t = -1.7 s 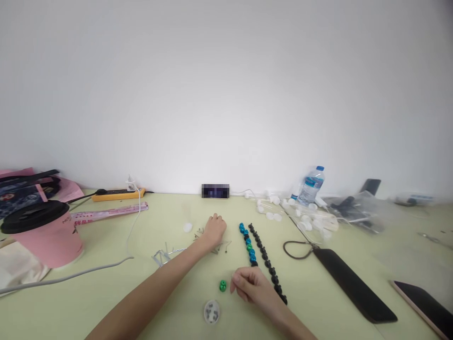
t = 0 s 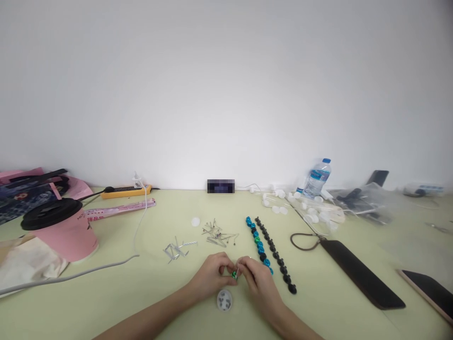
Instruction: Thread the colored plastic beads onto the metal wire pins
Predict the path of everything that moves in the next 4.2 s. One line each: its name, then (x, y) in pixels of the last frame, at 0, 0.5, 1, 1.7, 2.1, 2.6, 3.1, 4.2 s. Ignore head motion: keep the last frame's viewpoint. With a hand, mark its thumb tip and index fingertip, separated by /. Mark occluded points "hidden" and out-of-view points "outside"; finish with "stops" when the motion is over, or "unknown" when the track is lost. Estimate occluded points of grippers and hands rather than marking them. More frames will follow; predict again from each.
green bead: (234, 275) (223, 263) stops
bent metal wire pin: (237, 268) (229, 273) (231, 287) (230, 254) (221, 252) (224, 258) (226, 258) (225, 247)
left hand: (237, 284)/(237, 278) (225, 267)/(227, 263) (222, 266)/(227, 261) (224, 270)/(228, 266) (228, 272)/(223, 264) (225, 268)/(227, 266) (226, 272)/(228, 263) (184, 246)/(191, 249)
right hand: (241, 264)/(238, 277) (244, 263)/(237, 249) (243, 277)/(236, 279) (234, 254)/(233, 260) (226, 254)/(225, 256) (227, 258)/(224, 262) (228, 260)/(225, 258) (241, 260)/(236, 270)

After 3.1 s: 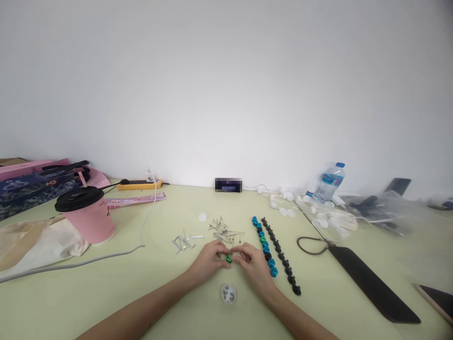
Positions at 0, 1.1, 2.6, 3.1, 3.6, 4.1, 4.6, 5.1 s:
bent metal wire pin: (232, 253) (232, 243) stops
small round clear container of screws: (229, 294) (229, 294) (229, 294) (229, 294) (229, 294) (229, 294) (226, 285) (225, 284)
small silver hex key: hidden hidden hidden hidden (288, 237) (253, 267) (237, 277) (232, 284)
left hand: (231, 266)/(234, 258) (192, 239)/(198, 242) (192, 240)/(197, 244) (198, 246)/(199, 251) (201, 248)/(201, 252) (228, 292)/(228, 281) stops
right hand: (234, 255)/(231, 253) (248, 256)/(242, 265) unknown

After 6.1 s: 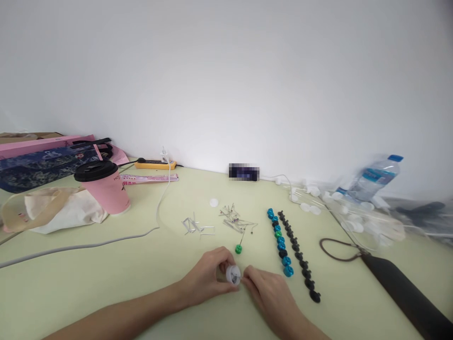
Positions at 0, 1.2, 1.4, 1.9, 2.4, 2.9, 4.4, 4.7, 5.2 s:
bent metal wire pin: (243, 233) (239, 233) (239, 233) (242, 237) (246, 240) (249, 247) (244, 237) (240, 234) (244, 236)
small silver hex key: (241, 278) (247, 255) (247, 257) (247, 258) (247, 259) (247, 260) (246, 254) (246, 250) (247, 254)
left hand: (238, 290)/(233, 274) (241, 257)/(242, 251) (240, 257)/(245, 251) (243, 260)/(245, 254) (240, 257)/(244, 253) (245, 259)/(245, 261) (243, 253)/(243, 257) stops
right hand: (246, 276)/(251, 288) (256, 261)/(255, 272) (256, 262)/(253, 271) (255, 263)/(252, 273) (255, 264)/(253, 275) (255, 260)/(258, 281) (256, 261)/(248, 260) (258, 260)/(249, 252) (257, 259)/(250, 258)

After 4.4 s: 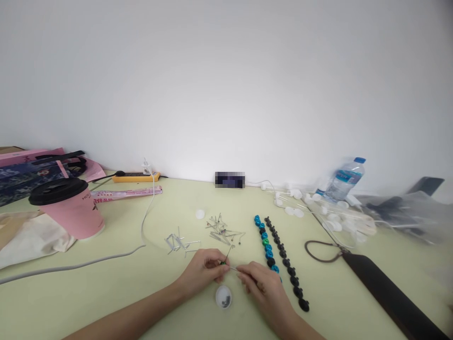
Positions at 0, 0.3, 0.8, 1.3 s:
bent metal wire pin: (229, 250) (226, 247) (230, 249) (222, 241)
small silver hex key: (233, 268) (232, 264) (234, 268) (227, 260)
left hand: (229, 268)/(229, 272) (228, 263)/(229, 267) (228, 266)/(229, 271) (223, 257)/(224, 261)
right hand: (243, 274)/(235, 274) (245, 273)/(235, 266) (244, 272)/(237, 272) (240, 267)/(230, 264)

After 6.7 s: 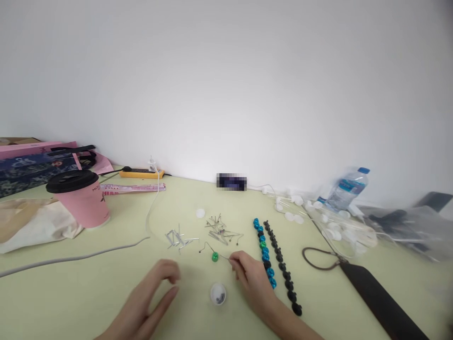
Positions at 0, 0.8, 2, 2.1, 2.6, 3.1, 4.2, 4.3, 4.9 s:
bent metal wire pin: (206, 246) (210, 250) (215, 254) (217, 253) (216, 254) (214, 255) (218, 242) stops
left hand: (182, 286)/(184, 285) (215, 252)/(217, 260) (216, 261)/(221, 259) (216, 261)/(221, 260) (215, 260)/(223, 256) (217, 261)/(222, 261) (221, 253)/(222, 259) stops
right hand: (235, 261)/(230, 267) (233, 262)/(228, 266) (235, 263)/(230, 269) (235, 262)/(230, 268) (235, 261)/(230, 267) (234, 263)/(229, 269) (232, 263)/(226, 260) (233, 263)/(227, 263) (231, 260)/(226, 253)

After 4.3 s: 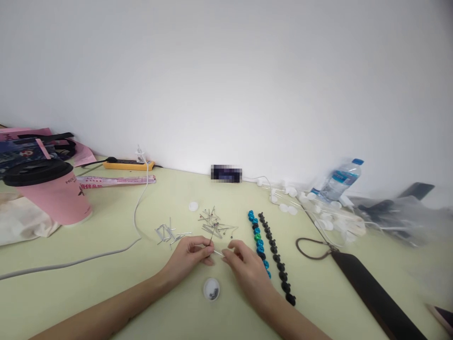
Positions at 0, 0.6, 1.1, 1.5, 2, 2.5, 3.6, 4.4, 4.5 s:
right hand: (228, 257)/(222, 256) (226, 253)/(221, 246) (231, 252)/(227, 258) (230, 261)/(219, 251) (226, 253)/(222, 251) (231, 252)/(229, 259) (230, 255)/(220, 253) (225, 256)/(229, 262) (225, 256)/(228, 263)

